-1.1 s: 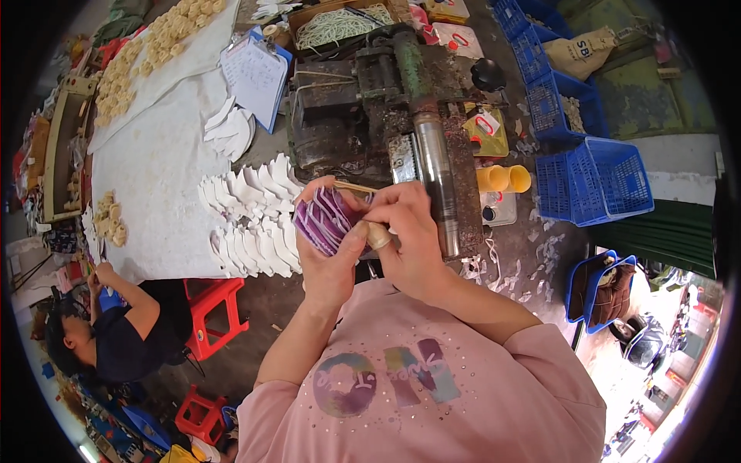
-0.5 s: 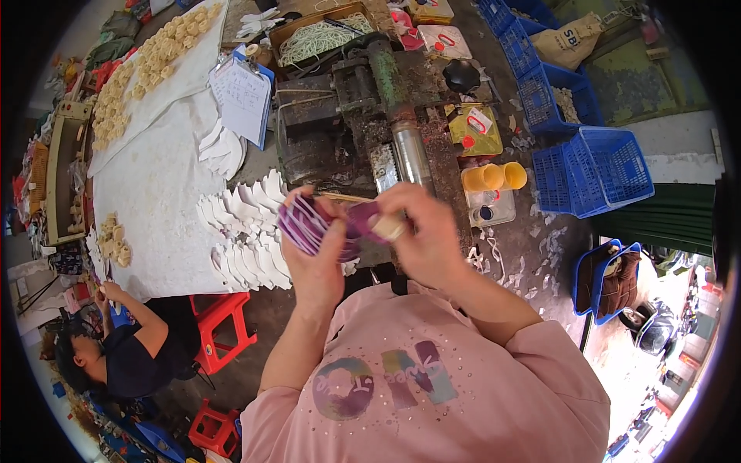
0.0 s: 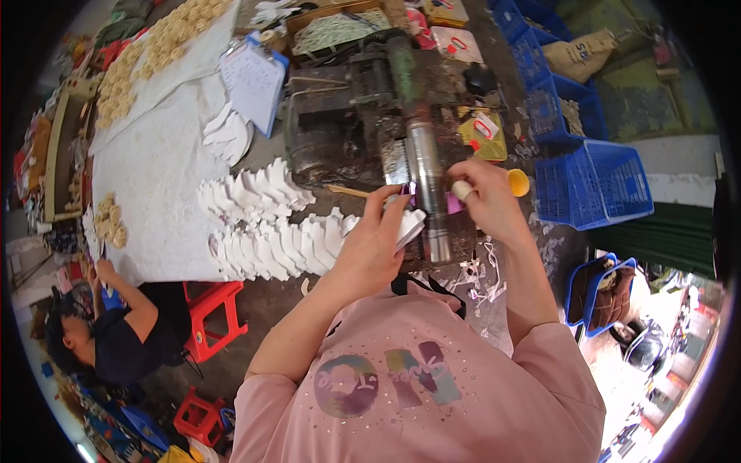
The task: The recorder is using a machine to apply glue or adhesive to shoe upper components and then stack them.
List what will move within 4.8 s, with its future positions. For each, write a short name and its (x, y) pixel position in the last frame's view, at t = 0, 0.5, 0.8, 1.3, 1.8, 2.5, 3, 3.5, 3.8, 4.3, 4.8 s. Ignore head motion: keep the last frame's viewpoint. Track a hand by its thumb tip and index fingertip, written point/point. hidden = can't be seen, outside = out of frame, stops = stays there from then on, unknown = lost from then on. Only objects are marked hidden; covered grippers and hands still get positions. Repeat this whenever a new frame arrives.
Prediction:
stack of purple and white shoe upper pieces: (408, 225) (241, 251) (238, 289) (299, 236) (336, 227) (328, 226) (320, 226) (298, 213) (389, 219) (322, 224) (234, 285)
purple and white shoe upper piece: hidden hidden hidden (331, 240) (342, 235) (359, 227) (355, 220) (410, 201) (462, 187) (362, 209) hidden
left hand: (399, 246)/(407, 199) (242, 263)/(236, 237) (259, 294)/(265, 274) (324, 250)/(312, 206) (373, 235)/(353, 186) (340, 232)/(334, 173) (358, 236)/(330, 177) (324, 205)/(290, 170) (374, 232)/(395, 192) (322, 239)/(319, 205) (251, 293)/(255, 272)
right hand: (459, 186)/(454, 176) (477, 174)/(476, 154) (474, 170)/(474, 151) (355, 240)/(349, 219) (369, 224)/(369, 205) (370, 225)/(371, 205) (370, 235)/(361, 215) (429, 209)/(433, 203) (475, 185)/(471, 179) (478, 172)/(476, 155) (475, 170)/(475, 150)

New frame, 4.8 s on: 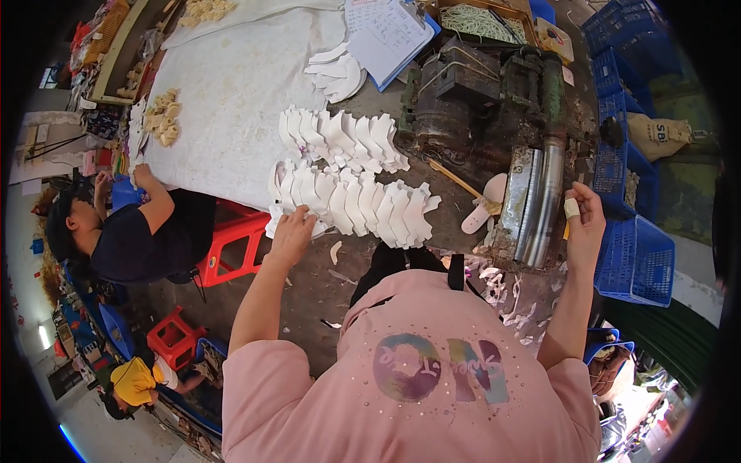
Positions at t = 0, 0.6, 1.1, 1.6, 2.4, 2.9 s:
stack of purple and white shoe upper pieces: (285, 222) (401, 196) (451, 194) (440, 170) (425, 191) (271, 224)
purple and white shoe upper piece: hidden (438, 213) (473, 192) (541, 208) (465, 185) hidden
left hand: (299, 237)/(313, 217) (429, 213)/(424, 158) (480, 209)/(467, 155) (466, 180)/(451, 131) (419, 209)/(433, 170) (285, 233)/(297, 212)
right hand: (569, 200)/(574, 183) (452, 226)/(458, 201) (477, 209)/(488, 194) (549, 216)/(559, 212) (567, 209)/(570, 192) (574, 204)/(578, 186)

